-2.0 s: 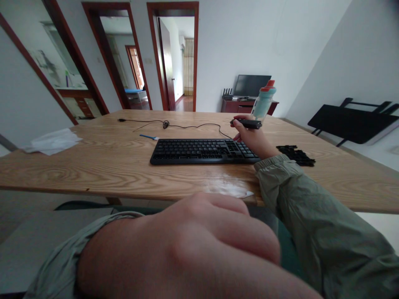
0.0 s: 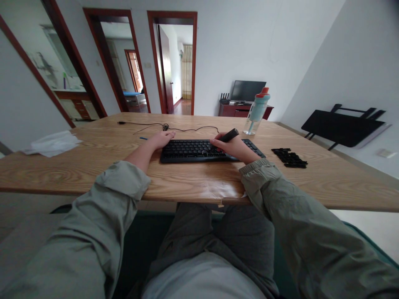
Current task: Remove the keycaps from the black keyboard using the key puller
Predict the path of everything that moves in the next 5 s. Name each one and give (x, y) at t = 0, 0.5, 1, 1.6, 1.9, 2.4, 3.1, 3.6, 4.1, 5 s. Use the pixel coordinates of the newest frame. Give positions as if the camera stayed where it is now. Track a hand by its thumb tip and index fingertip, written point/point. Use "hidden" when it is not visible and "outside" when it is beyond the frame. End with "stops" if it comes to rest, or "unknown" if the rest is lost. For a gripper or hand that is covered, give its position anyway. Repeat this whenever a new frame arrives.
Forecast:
left hand: (175, 133)/(175, 135) (180, 135)/(178, 134) (204, 146)/(205, 141) (204, 143)/(203, 145) (206, 146)/(205, 140) (206, 145)/(206, 136) (206, 144)/(207, 134) (207, 144)/(206, 131) (207, 144)/(206, 133) (209, 151)/(208, 146)
right hand: (210, 141)/(214, 145) (214, 142)/(217, 141) (216, 146)/(214, 138) (218, 143)/(216, 138) (220, 140)/(218, 134) stops

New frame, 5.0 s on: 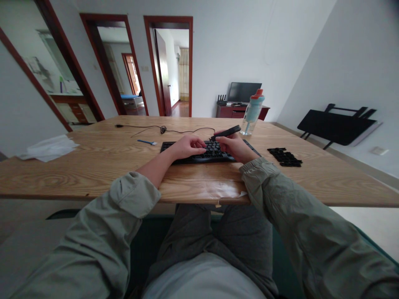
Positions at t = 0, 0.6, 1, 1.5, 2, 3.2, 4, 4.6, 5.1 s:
black key puller: (228, 132) (229, 132) (228, 132) (227, 132) (224, 137) (247, 124) (220, 131) (201, 130) (180, 131)
left hand: (206, 152)/(205, 148) (206, 151)/(204, 151) (212, 158)/(202, 148) (203, 145)/(199, 139) (199, 147)/(196, 144) (196, 144)/(197, 141) (203, 138)/(202, 145) (205, 142)/(202, 143) (192, 133)/(185, 132)
right hand: (216, 139)/(215, 135) (216, 139)/(216, 137) (215, 138)/(215, 136) (216, 136)/(216, 140) (211, 144)/(213, 144) (231, 126)/(230, 120) (214, 141)/(216, 124) (207, 156)/(199, 131) (213, 148)/(209, 146)

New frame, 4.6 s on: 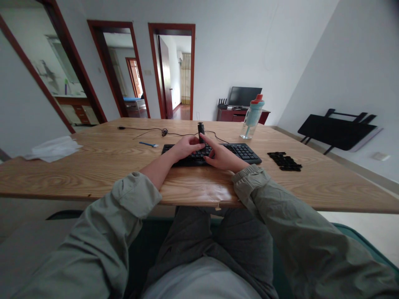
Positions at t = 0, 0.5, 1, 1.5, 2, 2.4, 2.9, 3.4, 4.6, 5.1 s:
black key puller: (201, 134) (181, 134) (186, 133) (190, 139) (187, 121) (191, 132) (193, 136) (195, 140) (193, 135) (195, 140)
left hand: (206, 145)/(202, 146) (193, 136)/(186, 135) (190, 136)/(187, 134) (188, 142)/(189, 143) (181, 129)/(185, 133) (185, 135)/(188, 140) (188, 140)/(188, 145) (191, 142)/(191, 147) (189, 138)/(190, 142) (191, 142)/(192, 147)
right hand: (207, 159)/(200, 134) (213, 151)/(209, 149) (216, 148)/(213, 142) (217, 149)/(214, 150) (217, 150)/(214, 151) (216, 151)/(214, 151) (218, 149)/(214, 139) (218, 149)/(214, 135) (218, 150)/(214, 143) (218, 150)/(213, 138)

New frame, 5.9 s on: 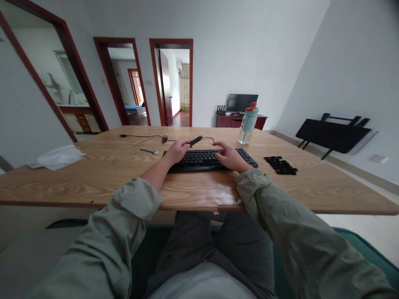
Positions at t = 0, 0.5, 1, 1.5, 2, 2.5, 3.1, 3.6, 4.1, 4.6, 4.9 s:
black key puller: (193, 142) (200, 149) (200, 149) (204, 148) (220, 149) (221, 151) (222, 150) (223, 148) (222, 153) (220, 163) (218, 163)
left hand: (190, 145)/(191, 149) (195, 151)/(196, 155) (195, 151)/(196, 156) (202, 146)/(203, 156) (193, 145)/(192, 153) (196, 153)/(193, 157) (196, 155)/(194, 157) (198, 162)/(199, 161) (197, 164)/(200, 164) (199, 164)/(199, 163) (198, 163)/(197, 159)
right hand: (216, 155)/(211, 146) (212, 159)/(208, 153) (214, 157)/(210, 153) (205, 157)/(200, 144) (217, 148)/(215, 148) (217, 150)/(216, 152) (218, 150)/(217, 151) (217, 148)/(216, 149) (217, 155)/(214, 155) (215, 168)/(213, 164) (209, 166)/(210, 164)

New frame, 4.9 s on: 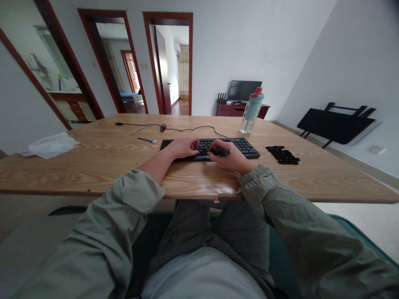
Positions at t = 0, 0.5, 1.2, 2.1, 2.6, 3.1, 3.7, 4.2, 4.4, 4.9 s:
black key puller: (219, 152) (215, 144) (209, 132) (210, 133) (210, 132) (207, 127) (203, 126) (201, 125) (201, 126) (204, 127)
right hand: (209, 155)/(210, 152) (202, 149)/(203, 149) (198, 145)/(203, 145) (200, 147)/(205, 148) (198, 145)/(204, 146) (200, 115)/(201, 126) (196, 111)/(197, 123) stops

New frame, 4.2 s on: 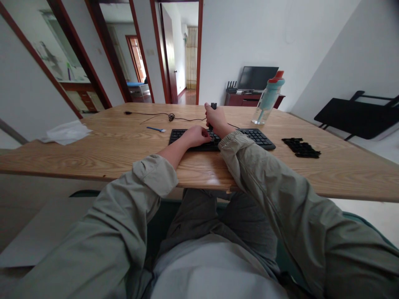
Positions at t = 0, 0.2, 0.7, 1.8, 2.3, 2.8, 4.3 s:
black key puller: (212, 115) (212, 115) (216, 116) (229, 114) stops
left hand: (211, 140)/(207, 142) (211, 140)/(208, 142) (210, 144)/(209, 142) (212, 138)/(210, 135) (211, 137)/(209, 133) (214, 137)/(211, 132) (215, 137)/(214, 130)
right hand: (204, 100)/(206, 111) (204, 100)/(206, 111) (206, 99)/(206, 112) (236, 90)/(229, 107) (237, 88)/(230, 105) (238, 89)/(231, 106) (240, 85)/(234, 105)

